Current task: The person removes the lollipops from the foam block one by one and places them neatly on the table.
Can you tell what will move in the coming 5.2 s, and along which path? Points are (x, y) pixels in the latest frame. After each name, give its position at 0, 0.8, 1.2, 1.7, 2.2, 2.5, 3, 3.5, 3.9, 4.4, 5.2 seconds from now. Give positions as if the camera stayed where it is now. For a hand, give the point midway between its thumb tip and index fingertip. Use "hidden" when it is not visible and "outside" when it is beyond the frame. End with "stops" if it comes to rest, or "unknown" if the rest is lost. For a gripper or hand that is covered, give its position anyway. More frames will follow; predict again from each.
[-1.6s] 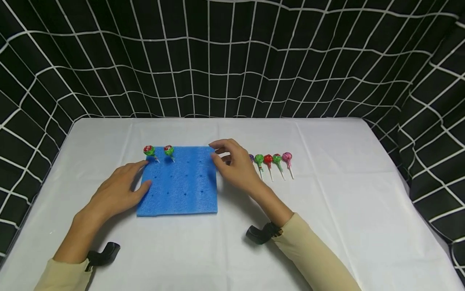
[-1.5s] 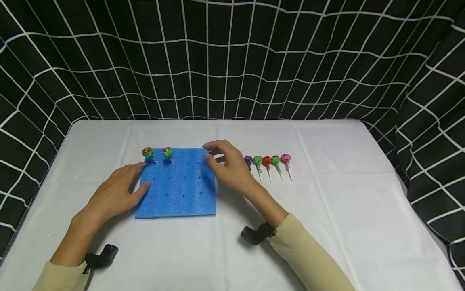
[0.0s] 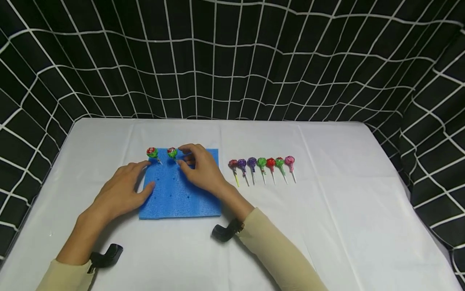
green and red wrapped lollipop: (173, 154) (173, 153) (172, 153) (171, 154) (171, 153) (171, 151) (171, 146) (186, 148) (201, 148) (218, 151) (245, 151)
right hand: (194, 155) (187, 152) (188, 153) (187, 153) (187, 153) (187, 151) (188, 147) (201, 149) (214, 150) (230, 151) (254, 152)

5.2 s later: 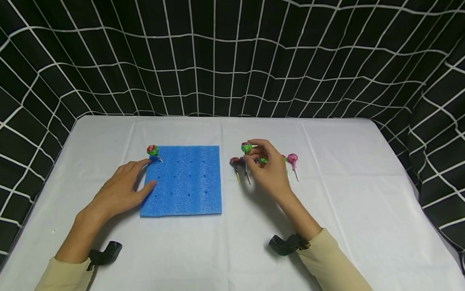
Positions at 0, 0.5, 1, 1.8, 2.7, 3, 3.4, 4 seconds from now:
green and red wrapped lollipop: (246, 149) (264, 151) (284, 153) (305, 159) stops
right hand: (256, 150) (271, 152) (290, 153) (310, 158) (310, 159) (309, 159) (308, 157) (312, 147)

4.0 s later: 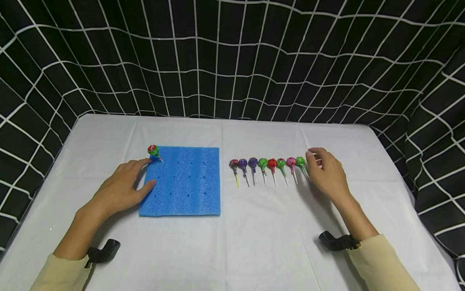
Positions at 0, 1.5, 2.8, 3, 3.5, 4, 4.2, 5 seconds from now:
green and red wrapped lollipop: (154, 151) (154, 151) (154, 151) (154, 151) (154, 150) (155, 149) (155, 148) (169, 143)
right hand: (311, 150) (233, 149) (183, 149) (177, 148) (171, 148) (172, 149) (173, 147) (184, 144)

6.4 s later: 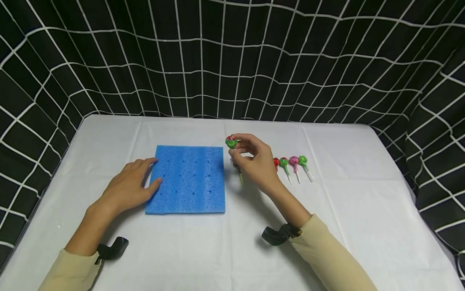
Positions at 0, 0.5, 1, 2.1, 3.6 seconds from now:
green and red wrapped lollipop: (231, 143) (249, 142) (274, 139) (312, 150) hidden
right hand: (241, 145) (259, 143) (280, 141) (314, 150) unknown

